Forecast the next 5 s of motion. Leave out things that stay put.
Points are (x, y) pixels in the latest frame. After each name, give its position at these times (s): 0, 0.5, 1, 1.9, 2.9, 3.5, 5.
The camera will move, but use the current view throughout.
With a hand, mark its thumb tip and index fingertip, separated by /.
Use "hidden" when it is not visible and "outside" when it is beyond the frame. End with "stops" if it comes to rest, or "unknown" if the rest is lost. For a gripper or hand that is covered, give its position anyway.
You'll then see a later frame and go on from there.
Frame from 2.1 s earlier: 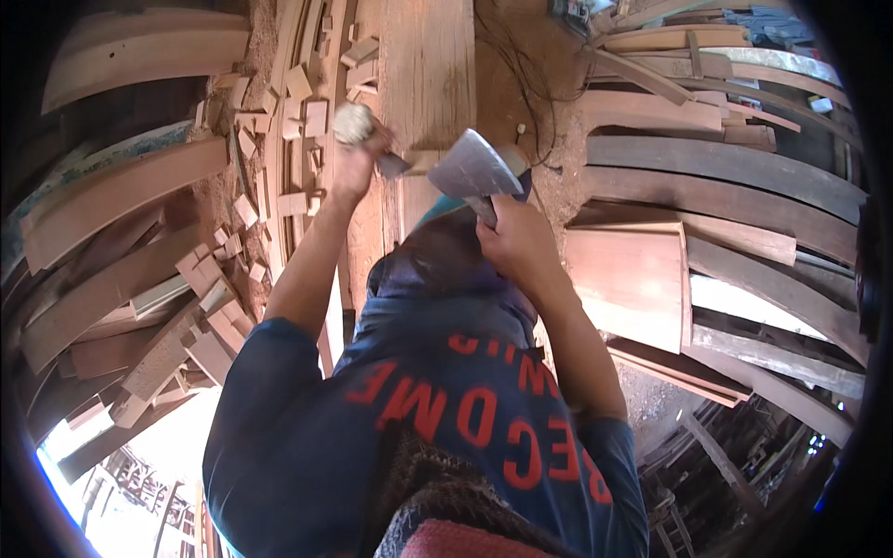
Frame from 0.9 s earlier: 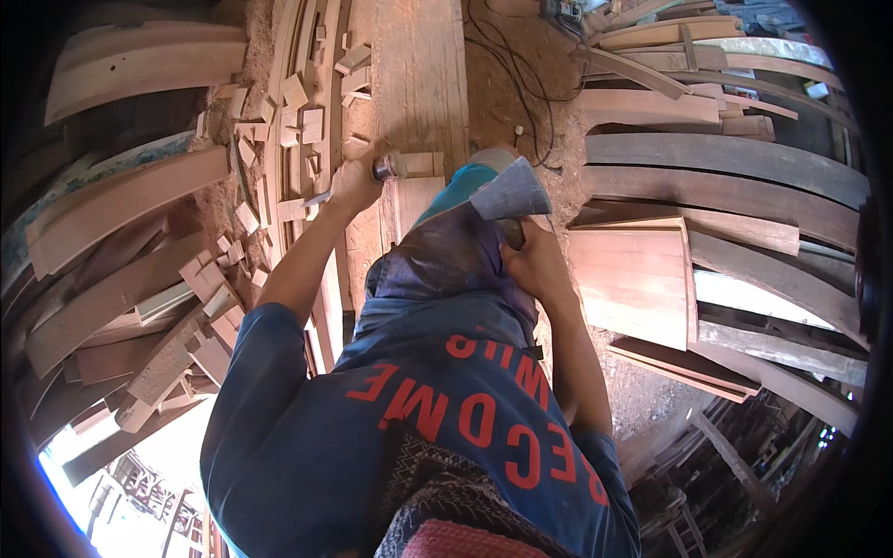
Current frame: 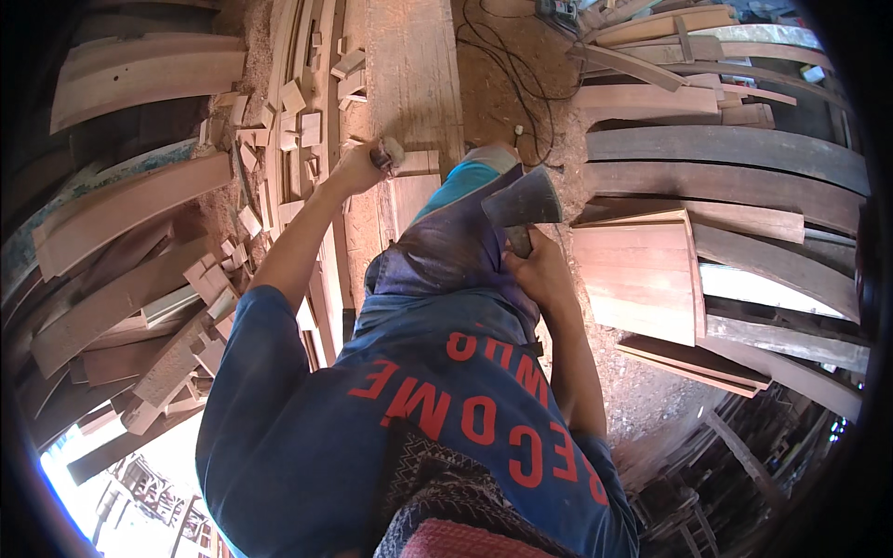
wide chisel with wooden handle: (374, 159) (378, 159) (357, 132) (441, 138) (402, 96) (438, 125) (442, 146)
hatchet with wooden handle: (519, 218) (533, 235) (547, 256) (545, 235) (559, 192) (564, 164) (576, 170)
left hand: (387, 172)/(384, 155) (388, 175)/(379, 154) (380, 140)/(363, 133) (468, 150)/(457, 142) (425, 95)/(415, 92) (459, 131)/(454, 127) (470, 161)/(458, 148)
right hand: (511, 254)/(518, 232) (520, 271)/(530, 243) (530, 285)/(537, 270) (530, 266)/(537, 253) (544, 216)/(553, 203) (544, 196)/(557, 186) (551, 210)/(569, 196)

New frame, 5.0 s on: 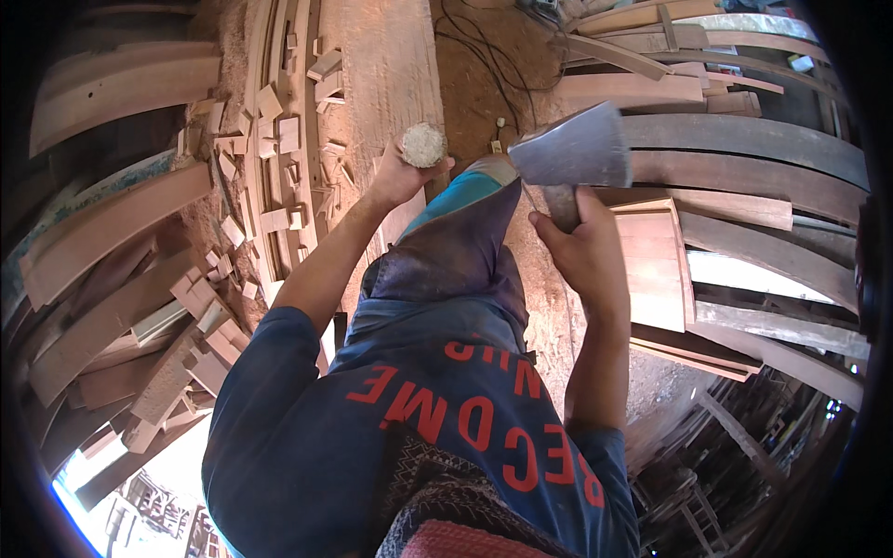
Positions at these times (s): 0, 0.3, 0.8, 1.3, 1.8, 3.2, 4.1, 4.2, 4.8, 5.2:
wide chisel with wooden handle: (423, 149) (427, 173) (424, 142) (575, 223) (616, 243) (605, 220) (354, 144) (354, 146) (375, 161) (389, 175)
hatchet with wooden handle: (562, 173) (674, 265) (554, 192) (599, 186) (632, 217) (607, 157) (551, 211) (546, 208) (794, 205) (447, 173)
left hand: (452, 163)/(439, 150) (454, 181)/(446, 168) (461, 136)/(451, 122) (413, 233)/(379, 208) (427, 274)/(368, 257) (393, 284)/(353, 259) (386, 137)/(371, 133) (387, 143)/(372, 138) (406, 170)/(393, 162) (412, 174)/(405, 161)
right hand: (538, 215)/(555, 199) (552, 206)/(566, 210) (525, 219)/(531, 212) (583, 194)/(586, 184) (619, 222)/(620, 216) (598, 183)/(592, 167) (527, 227)/(530, 216) (522, 230)/(526, 217) (727, 214)/(730, 158) (445, 208)/(461, 203)

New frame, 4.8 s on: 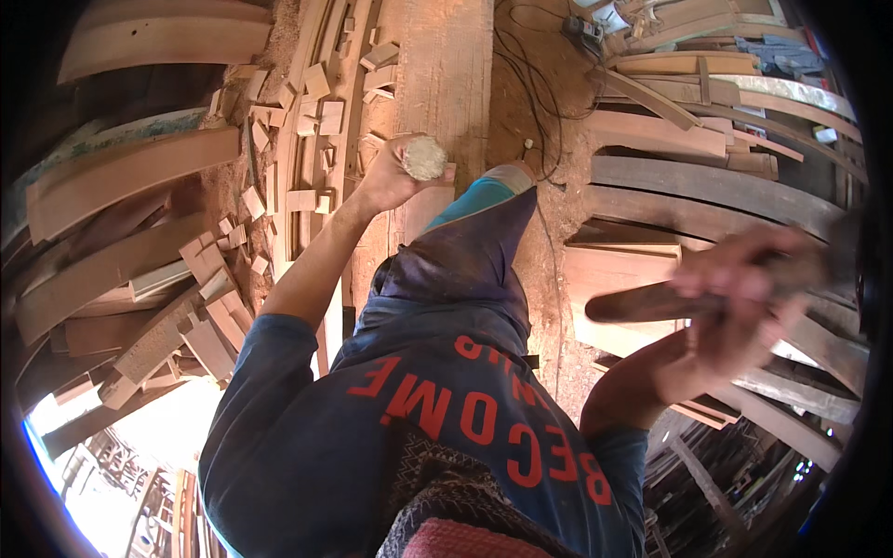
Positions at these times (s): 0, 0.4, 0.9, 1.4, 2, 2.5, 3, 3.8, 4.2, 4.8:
wide chisel with wooden handle: (423, 162) (434, 179) (421, 181) (389, 149) (408, 157) (423, 189) (352, 133) (423, 124) (417, 122) (451, 131)
hatchet with wooden handle: (795, 272) (493, 188) (484, 199) (528, 196) (596, 182) (518, 208) (504, 207) (595, 63) (496, 82) (489, 77)
left hand: (451, 176)/(440, 167) (456, 181)/(452, 168) (429, 175)/(423, 163) (419, 152)/(404, 148) (442, 168)/(425, 160) (450, 193)/(442, 179) (378, 117)/(372, 123) (447, 98)/(441, 95) (446, 99)/(440, 97) (476, 110)/(473, 105)
right hand: (744, 271)/(754, 229) (486, 221)/(501, 218) (482, 233)/(494, 226) (506, 226)/(518, 205) (535, 203)/(553, 194) (484, 230)/(493, 223) (489, 232)/(503, 226) (553, 88)/(569, 84) (506, 119)/(513, 105) (503, 115)/(510, 99)

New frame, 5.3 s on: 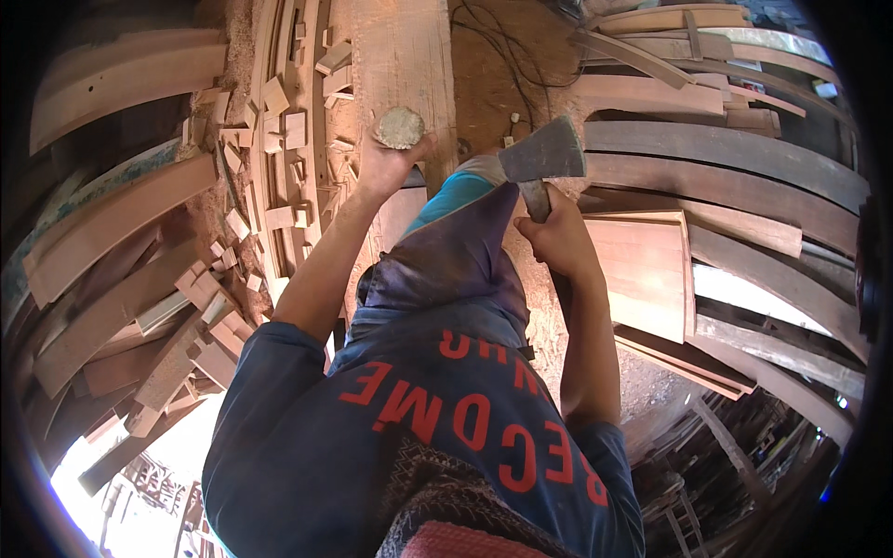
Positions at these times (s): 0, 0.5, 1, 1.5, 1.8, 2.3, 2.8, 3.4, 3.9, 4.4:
wide chisel with wooden handle: (402, 138) (413, 168) (369, 124) (382, 169) (374, 180) (404, 171) (315, 146) (359, 170) (384, 191) (459, 237)
hatchet with wooden handle: (533, 174) (747, 335) (513, 215) (532, 207) (429, 199) (532, 194) (488, 208) (483, 186) (429, 230) (526, 185)
left hand: (435, 139)/(423, 136) (447, 184)/(434, 172) (410, 119)/(396, 118) (420, 180)/(403, 170) (407, 184)/(399, 174) (438, 181)/(423, 172) (345, 133)/(333, 141) (396, 180)/(378, 170) (409, 205)/(401, 196) (491, 273)/(505, 245)
right hand: (522, 219)/(529, 199) (627, 263)/(649, 269) (503, 256)/(513, 238) (505, 249)/(521, 234) (447, 229)/(454, 216) (505, 235)/(522, 221) (488, 248)/(493, 224) (471, 227)/(489, 217) (437, 240)/(437, 224) (499, 226)/(497, 197)

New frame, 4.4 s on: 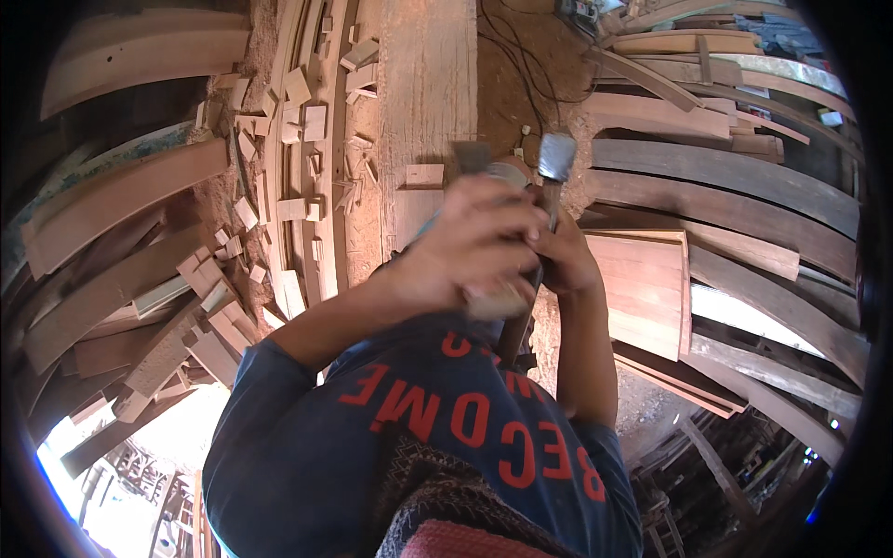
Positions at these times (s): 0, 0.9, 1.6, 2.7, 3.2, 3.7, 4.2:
wide chisel with wooden handle: (486, 237) (650, 278) (591, 239) (482, 163) (476, 163) (450, 184) (459, 148)
hatchet with wooden handle: (550, 193) (672, 256) (589, 187) (592, 290) (604, 300) (490, 213) (553, 214)
wooden board with tenon end: (414, 212) (409, 251) (414, 215) stops
left hand: (512, 275)/(532, 248) (433, 181)/(437, 177) (597, 256)/(621, 229) (484, 194)/(503, 151) (477, 191)/(495, 155) (463, 211)/(477, 189) (473, 173)/(481, 153)
right hand: (522, 229)/(519, 203) (657, 261)/(660, 256) (593, 210)/(566, 195) (570, 298)/(578, 298) (566, 309)/(583, 309) (499, 241)/(508, 246) (528, 245)/(543, 229)

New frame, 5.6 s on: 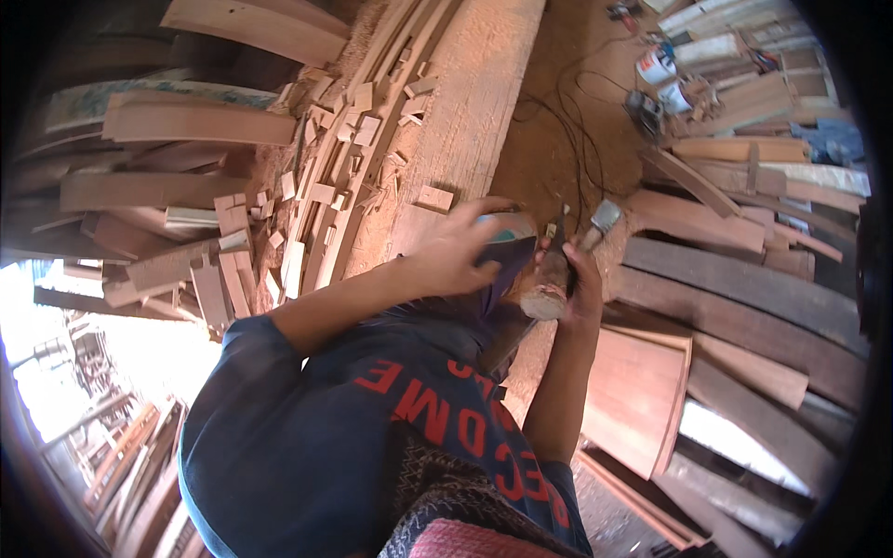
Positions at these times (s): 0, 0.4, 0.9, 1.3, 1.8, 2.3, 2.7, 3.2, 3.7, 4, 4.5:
wide chisel with wooden handle: (550, 276) (620, 337) (637, 284) (615, 237) (596, 191) (575, 146) (568, 138) (564, 122) (560, 125) (585, 147) (642, 228)
hatchet with wooden handle: (590, 240) (642, 321) (649, 266) (626, 200) (594, 144) (562, 106) (561, 95) (560, 86) (551, 89) (579, 106) (651, 204)
wooden board with tenon end: (416, 233) (410, 254) (383, 285) (364, 309) (393, 309) (394, 313) (242, 226) (155, 127) (191, 130) (187, 128) hidden
left hand: (488, 266)/(504, 226) (434, 277)/(395, 242) (395, 279)/(378, 256) (377, 273)/(357, 270) (411, 280)/(397, 273) (406, 284)/(391, 273) (238, 223)/(226, 231) (130, 130)/(126, 139) (165, 131)/(148, 149) (218, 57)/(200, 73) (253, 10)/(211, 41)
right hand: (570, 248)/(565, 239) (629, 318)/(622, 316) (643, 268)/(639, 268) (615, 208)/(611, 209) (584, 161)/(584, 161) (556, 123)/(558, 123) (554, 110)/(555, 113) (551, 99)/(553, 102) (546, 103)/(548, 105) (575, 122)/(576, 121) (638, 216)/(635, 223)

